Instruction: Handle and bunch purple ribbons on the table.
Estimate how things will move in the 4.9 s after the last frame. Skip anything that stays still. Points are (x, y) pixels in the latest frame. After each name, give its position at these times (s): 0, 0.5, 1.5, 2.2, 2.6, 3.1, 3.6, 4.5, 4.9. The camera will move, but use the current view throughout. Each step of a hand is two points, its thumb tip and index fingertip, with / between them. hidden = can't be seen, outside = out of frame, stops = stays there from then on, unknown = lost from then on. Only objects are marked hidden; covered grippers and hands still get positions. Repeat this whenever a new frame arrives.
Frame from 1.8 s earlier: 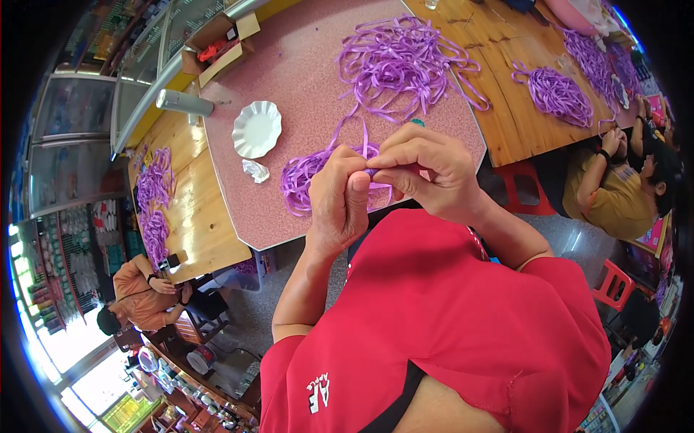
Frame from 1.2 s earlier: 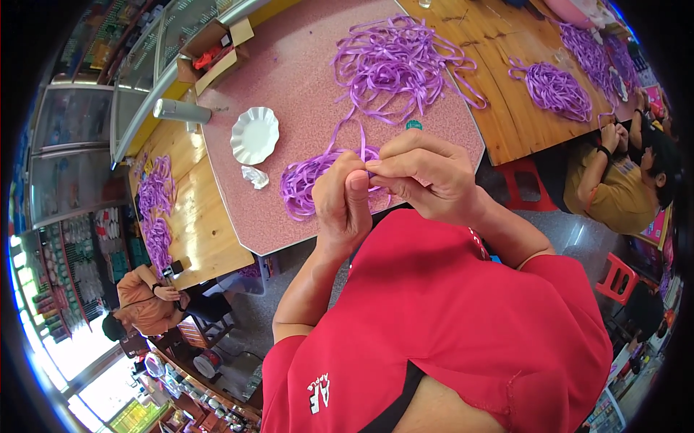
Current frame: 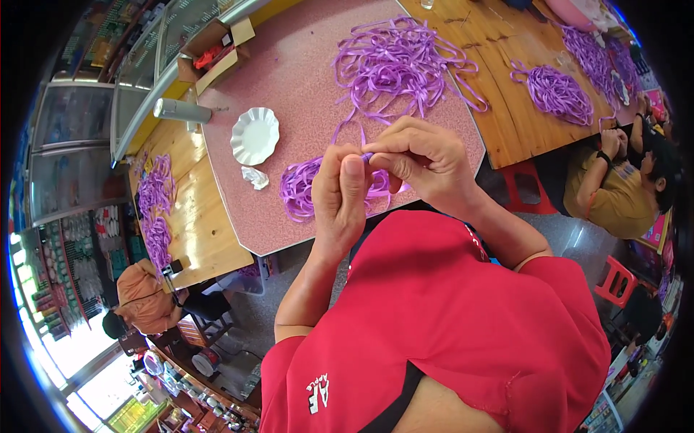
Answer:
purple ribbon: (367, 157) (365, 169) (364, 170) (366, 173) (370, 183) (369, 171) (371, 172) (335, 146) (348, 142)
left hand: (344, 157)/(364, 164) (344, 167)/(365, 170) (354, 178)/(367, 182) (349, 178)/(367, 174) (347, 177)/(369, 186) (354, 174)/(365, 173) (369, 178)/(361, 173) (306, 174)/(300, 167) (359, 163)/(351, 164)
right hand: (382, 160)/(370, 150) (375, 175)/(367, 160) (379, 182)/(370, 175) (381, 178)/(375, 168) (384, 191)/(377, 184) (383, 177)/(374, 167) (387, 179)/(378, 167) (400, 134)/(397, 130) (395, 153)/(392, 152)

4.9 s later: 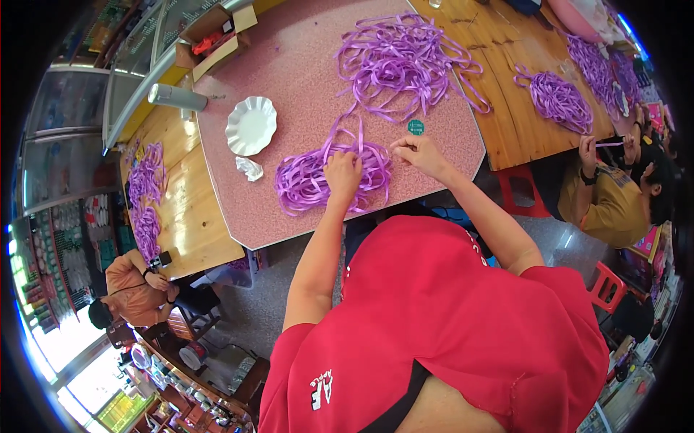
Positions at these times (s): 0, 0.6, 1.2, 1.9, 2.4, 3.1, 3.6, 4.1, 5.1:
purple ribbon: (349, 135) (278, 159) (295, 164) hidden hidden hidden hidden hidden hidden
purple ribbon: hidden hidden (399, 113) (385, 127) (391, 31) (354, 145) (366, 132) (377, 122) (348, 152)
left hand: (360, 157)/(351, 158) (261, 176)/(263, 154) (285, 180)/(283, 162) (385, 135)/(384, 117) (325, 59)/(333, 56) (351, 143)/(360, 146) (303, 147)/(310, 151) (274, 132)/(255, 128) (337, 147)/(345, 155)
right hand: (397, 149)/(394, 147) (405, 136)/(404, 130) (400, 129)/(402, 122) (388, 134)/(388, 129) (467, 34)/(462, 32) (356, 148)/(349, 134) (371, 118)/(374, 121) (381, 112)/(383, 112) (354, 155)/(352, 148)

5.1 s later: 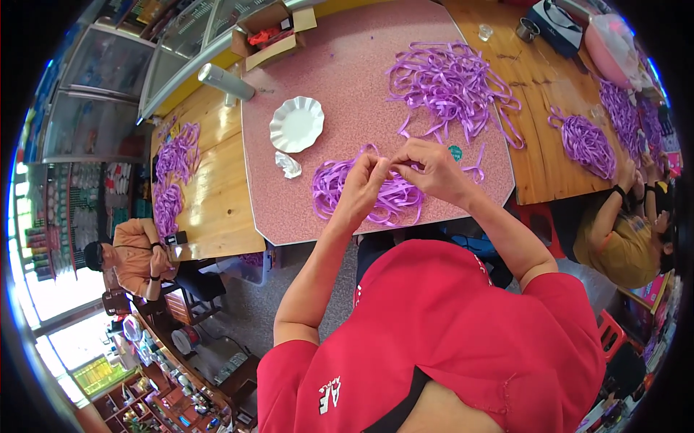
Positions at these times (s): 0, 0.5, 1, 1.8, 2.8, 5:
purple ribbon: (393, 166) (406, 170) (424, 165) (394, 156) (401, 177) (403, 155)
left hand: (383, 159)/(388, 168) (401, 166)/(403, 174) (411, 164)/(414, 177) (386, 163)/(383, 161) (395, 190)/(398, 189) (397, 162)/(392, 157)
right hand: (399, 169)/(398, 163) (416, 171)/(417, 168) (430, 172)/(430, 168) (405, 165)/(402, 163) (399, 175)/(407, 186) (411, 155)/(406, 159)

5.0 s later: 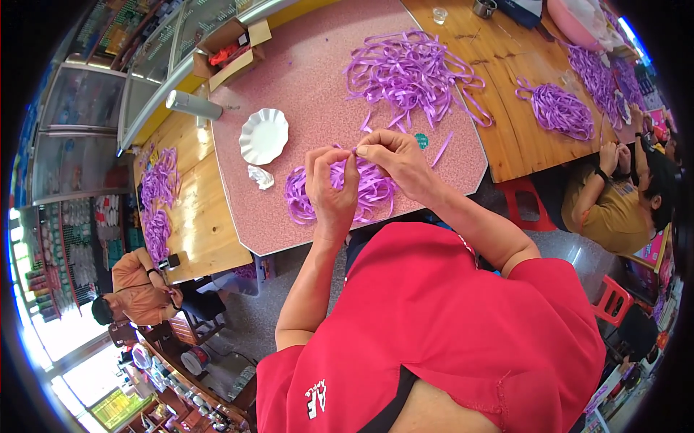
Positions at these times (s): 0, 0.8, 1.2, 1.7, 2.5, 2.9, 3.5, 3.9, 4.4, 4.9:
purple ribbon: (356, 152) (359, 158) (360, 161) (363, 162) (360, 163) (368, 163) (378, 181) (422, 140) (402, 171) (369, 168)
left hand: (351, 159)/(345, 155) (355, 164)/(350, 161) (355, 167)/(351, 165) (359, 168)/(357, 166) (356, 167)/(359, 164) (369, 171)/(363, 156) (375, 191)/(376, 185) (385, 175)/(388, 169) (308, 205)/(309, 206) (355, 172)/(355, 177)
right hand: (363, 150)/(359, 155) (370, 159)/(367, 155) (373, 164)/(369, 156) (373, 164)/(369, 158) (371, 167)/(365, 160) (376, 164)/(376, 157) (386, 183)/(389, 181) (519, 70)/(503, 65) (492, 123)/(489, 123) (378, 172)/(371, 167)

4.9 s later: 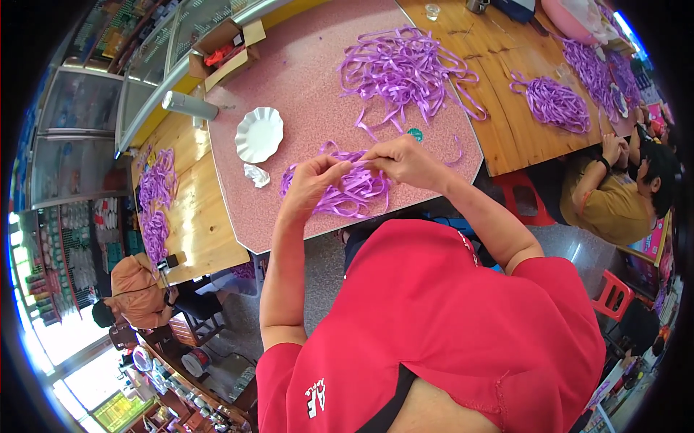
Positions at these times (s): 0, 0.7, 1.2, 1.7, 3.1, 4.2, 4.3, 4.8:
left hand: (347, 167)/(347, 172) (333, 150)/(354, 172) (353, 157)/(360, 166) (344, 162)/(347, 159) (351, 165)/(352, 158) (356, 162)/(353, 155) stops
right hand: (371, 166)/(363, 161) (363, 166)/(362, 161) (370, 159)/(366, 156) (374, 147)/(370, 144) (368, 167)/(364, 159) (365, 147)/(362, 154) stops

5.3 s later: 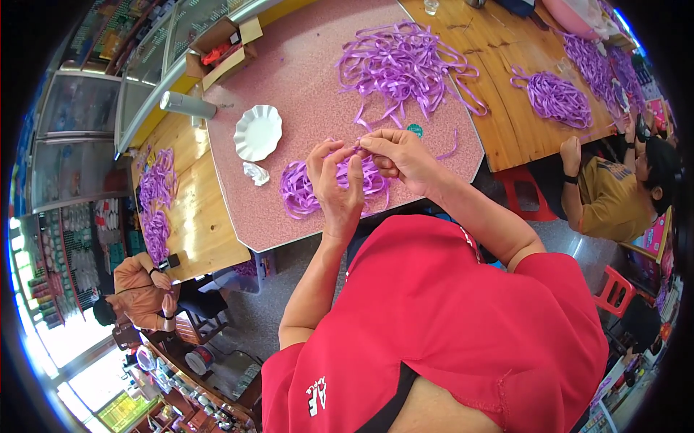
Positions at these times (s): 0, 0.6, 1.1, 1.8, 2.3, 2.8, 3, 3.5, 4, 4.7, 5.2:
purple ribbon: (359, 146) (360, 151) (360, 156) (362, 155) (374, 161) (374, 190) (374, 192) (378, 167) (416, 167) (385, 186) (386, 162)
left hand: (358, 158)/(350, 152) (359, 156)/(353, 155) (361, 161)/(355, 160) (361, 162)/(361, 161) (373, 171)/(371, 161) (366, 197)/(364, 198) (365, 192)/(369, 204) (305, 173)/(314, 180) (365, 174)/(353, 150) (382, 183)/(380, 186) (289, 196)/(291, 202)
right hand: (366, 140)/(361, 146) (371, 157)/(367, 149) (374, 160)/(372, 156) (374, 159)/(370, 154) (379, 167)/(378, 166) (382, 183)/(383, 182) (381, 184)/(383, 186) (411, 169)/(407, 167) (399, 155)/(385, 140) (395, 188)/(389, 182) (437, 152)/(436, 150)

